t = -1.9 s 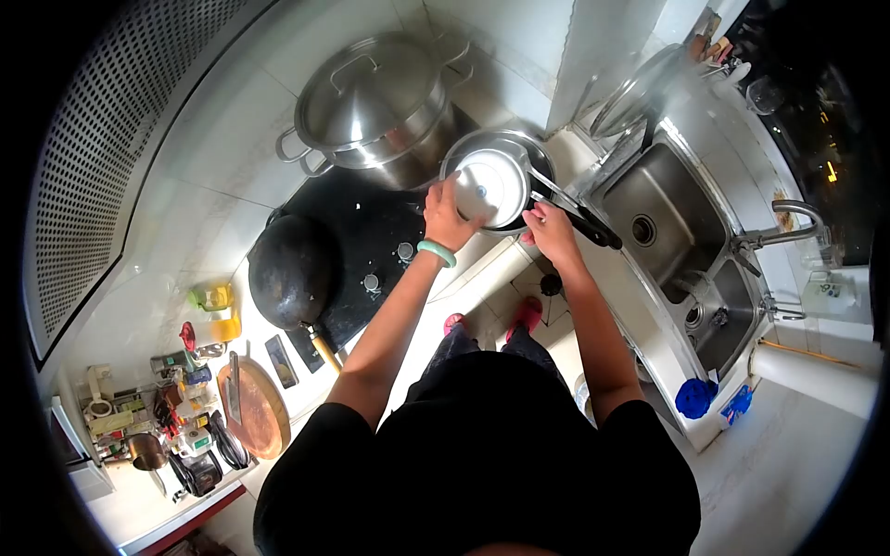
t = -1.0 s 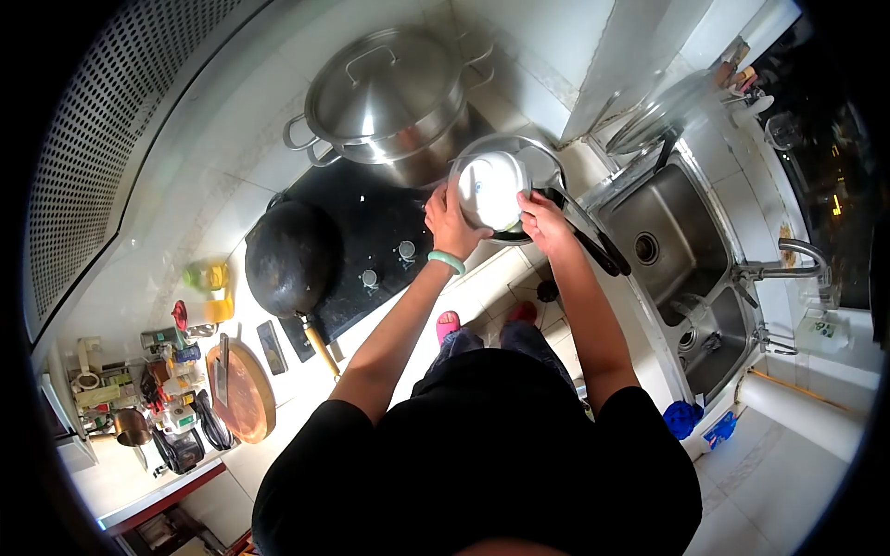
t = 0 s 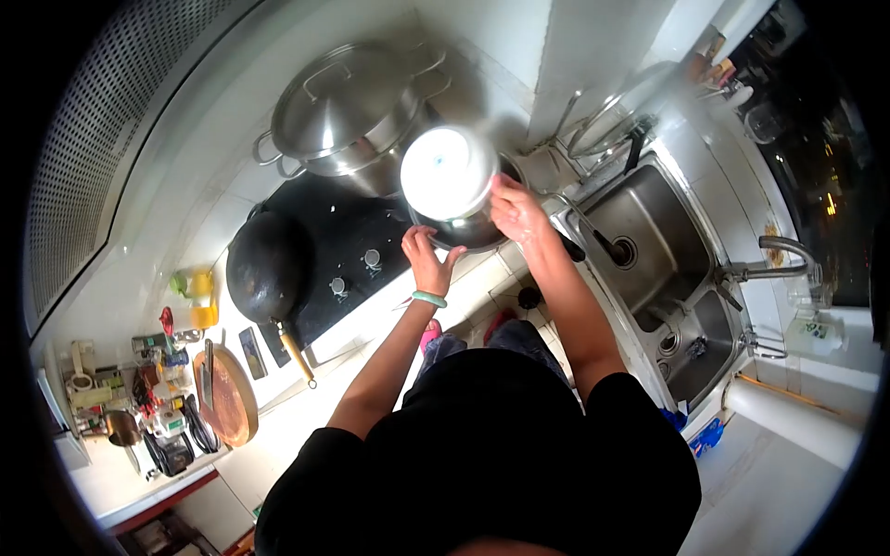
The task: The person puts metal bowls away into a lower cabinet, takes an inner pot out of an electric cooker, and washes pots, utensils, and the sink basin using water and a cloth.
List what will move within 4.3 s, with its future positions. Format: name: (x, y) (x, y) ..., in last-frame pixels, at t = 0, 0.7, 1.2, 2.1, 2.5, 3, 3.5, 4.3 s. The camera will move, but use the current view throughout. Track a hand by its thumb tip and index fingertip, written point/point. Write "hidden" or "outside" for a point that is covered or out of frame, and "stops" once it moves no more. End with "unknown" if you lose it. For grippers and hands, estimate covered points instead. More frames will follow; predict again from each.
white ceramic bowl with blue rim: (449, 172) (390, 240) (237, 466) (287, 457) (282, 453) (259, 431) (227, 412) (223, 404)
grey cabinet door with silver edge: hidden hidden hidden (229, 458) (235, 475) (256, 478) (252, 477) (232, 487)
left hand: (465, 248)/(433, 231) (339, 355)/(357, 315) (250, 490)/(232, 462) (233, 440)/(237, 421) (254, 452)/(255, 451) (269, 505)/(267, 504) stops
right hand: (496, 179)/(493, 179) (439, 262)/(432, 240) (242, 460)/(224, 426) (275, 450)/(282, 448) (272, 453)/(280, 451) (264, 437)/(269, 436) (236, 413)/(239, 414) (225, 402)/(228, 406)

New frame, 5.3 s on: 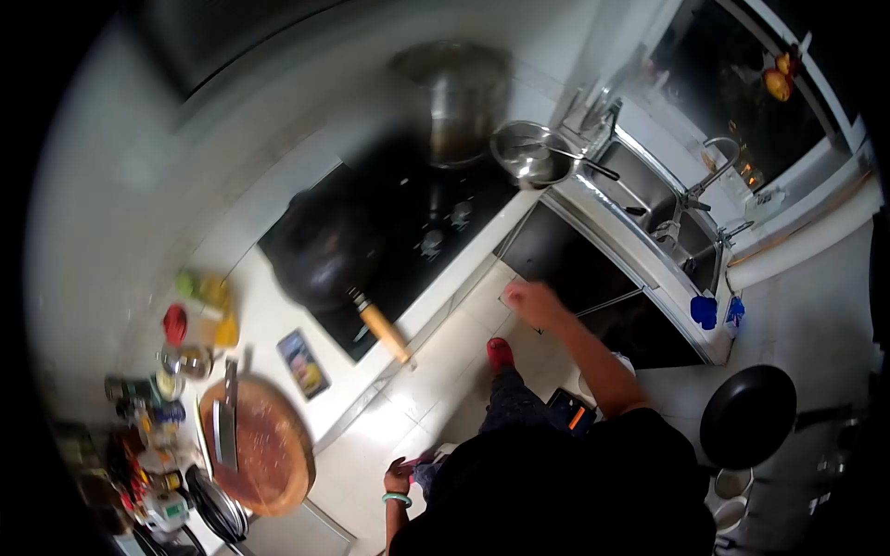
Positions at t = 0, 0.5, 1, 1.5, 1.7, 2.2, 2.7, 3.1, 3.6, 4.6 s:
steel spatula with black handle: (629, 210) (629, 210) (629, 210) (607, 208) (617, 203) (649, 199) (663, 187) (681, 188) (725, 273) outside
perforated steel skimmer: (566, 154) (566, 154) (566, 154) (566, 154) (566, 154) (566, 154) (563, 148) (574, 105) (684, 153) (786, 514)
left hand: (408, 467)/(404, 458) (476, 362)/(472, 356) (513, 295)/(511, 291) (595, 218)/(591, 213) (600, 214)/(596, 210) (609, 181)/(600, 173) (594, 157)/(595, 152) (590, 95)/(592, 87) (714, 110)/(710, 106) unknown
right hand: (508, 299)/(508, 294) (650, 213)/(650, 214) (640, 213)/(639, 212) (622, 207)/(619, 203) (633, 205)/(632, 204) (660, 216)/(659, 222) (663, 206)/(657, 204) (678, 215)/(676, 204) (727, 271)/(714, 272) outside

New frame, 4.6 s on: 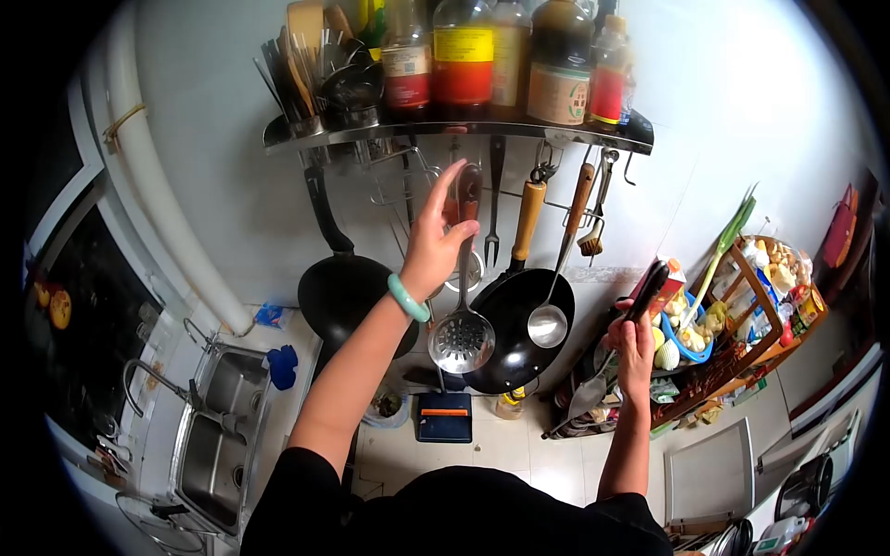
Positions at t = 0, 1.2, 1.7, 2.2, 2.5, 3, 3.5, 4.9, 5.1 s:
steel spatula with black handle: (619, 341) (628, 284) (613, 263) (598, 253) (593, 275) hidden hidden (496, 277) (496, 277)
perforated steel skimmer: (463, 278) (472, 261) (459, 256) (470, 257) hidden hidden hidden (555, 244) (555, 244)
thin metal wire utensil: outside outside outside outside outside outside outside (349, 24) (345, 65)
left hand: (477, 227)/(464, 167) (483, 177)/(483, 157) (479, 175)/(481, 164) (480, 184)/(473, 162) (458, 320)/(438, 265) (273, 540)/(262, 532) outside (243, 447)/(238, 433) (244, 453)/(238, 440)
right hand: (628, 318)/(621, 305) (637, 252)/(624, 247) (619, 224)/(609, 222) (604, 221)/(597, 221) (600, 238)/(616, 226) (294, 495)/(276, 489) outside outside (339, 19)/(339, 17)

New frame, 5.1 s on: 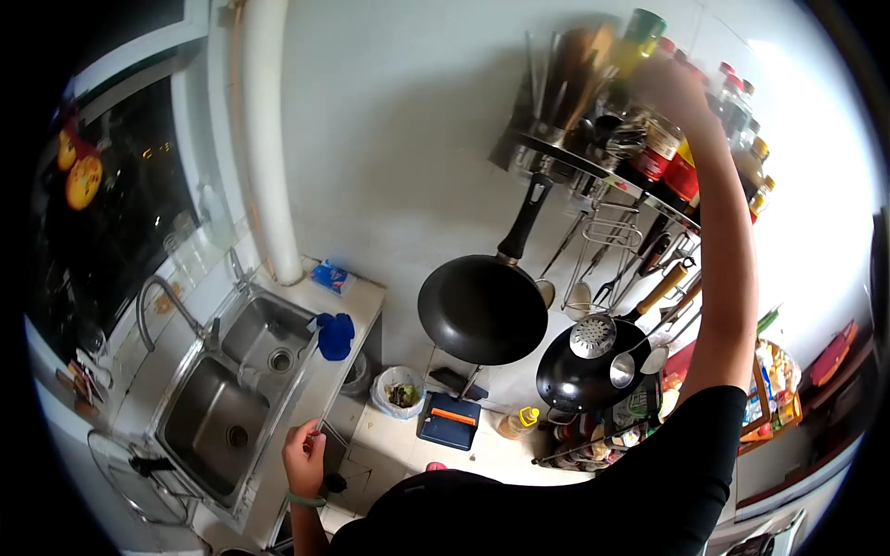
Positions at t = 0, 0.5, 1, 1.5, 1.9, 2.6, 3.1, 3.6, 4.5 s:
nested small steel bowls: outside outside outside outside outside outside (196, 526) (187, 399) (202, 469)
left hand: (322, 439)/(316, 424) (276, 502)/(263, 493) outside outside outside outside outside/(196, 541) (171, 413)/(156, 411) (220, 502)/(198, 501)
right hand: (638, 74)/(630, 67) (563, 100)/(573, 73) (231, 551)/(221, 540) (234, 545)/(238, 539) outside/(229, 545) outside (205, 503)/(194, 506) (202, 357)/(198, 371) (202, 437)/(194, 455)

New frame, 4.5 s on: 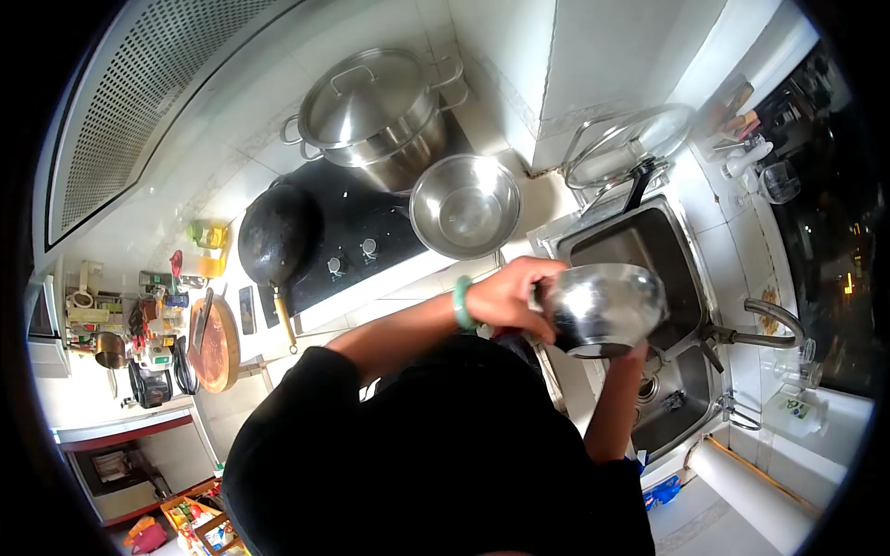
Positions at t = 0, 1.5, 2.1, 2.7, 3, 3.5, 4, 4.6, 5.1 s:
nested small steel bowls: (602, 309) (342, 229) (310, 237) (306, 246) (305, 248) (303, 283) (268, 336) (216, 401) (227, 429)
large steel basin: (464, 206) (659, 301) (648, 306) (635, 302) (619, 293) (473, 219) (462, 203) stops
left hand: (550, 344)/(570, 302) (334, 281)/(321, 249) (316, 287)/(304, 275) (316, 293)/(306, 279) (312, 295)/(312, 282) (308, 313)/(310, 314) (301, 367)/(297, 362) (242, 422)/(237, 422) (241, 441)/(239, 437)
right hand: (633, 330)/(623, 289) (633, 335)/(617, 314) (621, 327)/(600, 302) (601, 323)/(585, 298) (595, 326)/(576, 306) (507, 254)/(505, 251) (492, 226)/(487, 233) (247, 384)/(257, 373) (254, 414)/(260, 411)

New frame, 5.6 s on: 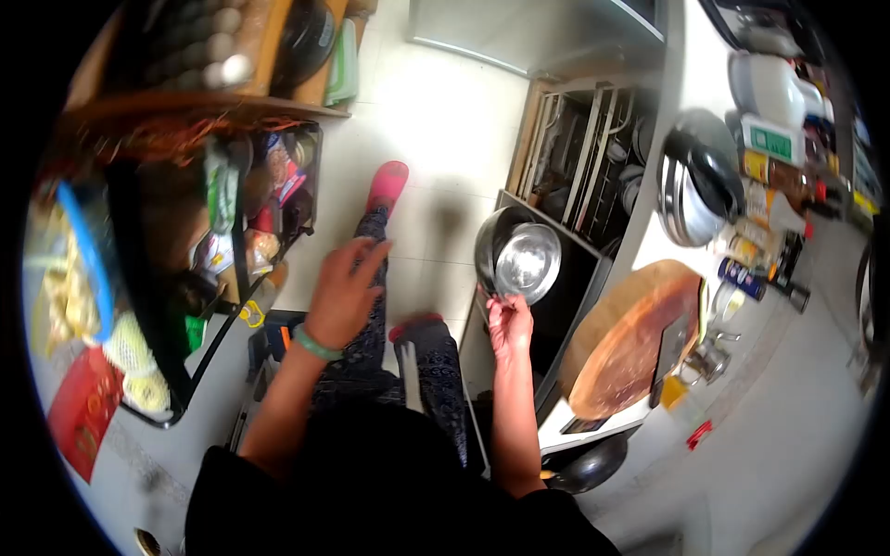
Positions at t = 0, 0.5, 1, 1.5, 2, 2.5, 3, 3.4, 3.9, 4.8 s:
grey cabinet door with silver edge: (528, 31) (528, 31) (528, 31) (546, 6) (534, 54) (585, 205) hidden hidden hidden hidden
nested small steel bowls: (520, 259) (606, 177) (649, 136) hidden hidden hidden hidden hidden hidden hidden
large steel basin: (492, 530) (492, 530) (492, 530) (492, 530) (492, 530) (492, 530) (492, 530) (490, 533) outside (445, 502)
glossy cabinet door with metal trim: hidden hidden hidden hidden hidden hidden (504, 489) (504, 489) (500, 495) (481, 471)
left hand: (373, 291)/(388, 246) (399, 225)/(412, 197) (415, 199)/(430, 176) outside (467, 22)/(488, 2) (590, 152)/(601, 116) (515, 436)/(530, 430) (508, 425)/(510, 426) (497, 446)/(500, 444) (435, 431)/(442, 424)
right hand: (510, 295)/(504, 293) (595, 200)/(586, 196) (658, 159)/(650, 149) (572, 165)/(563, 166) (443, 348)/(445, 338) (461, 449)/(459, 445) (478, 532)/(472, 519) (472, 521)/(473, 518) outside (442, 512)/(442, 507)

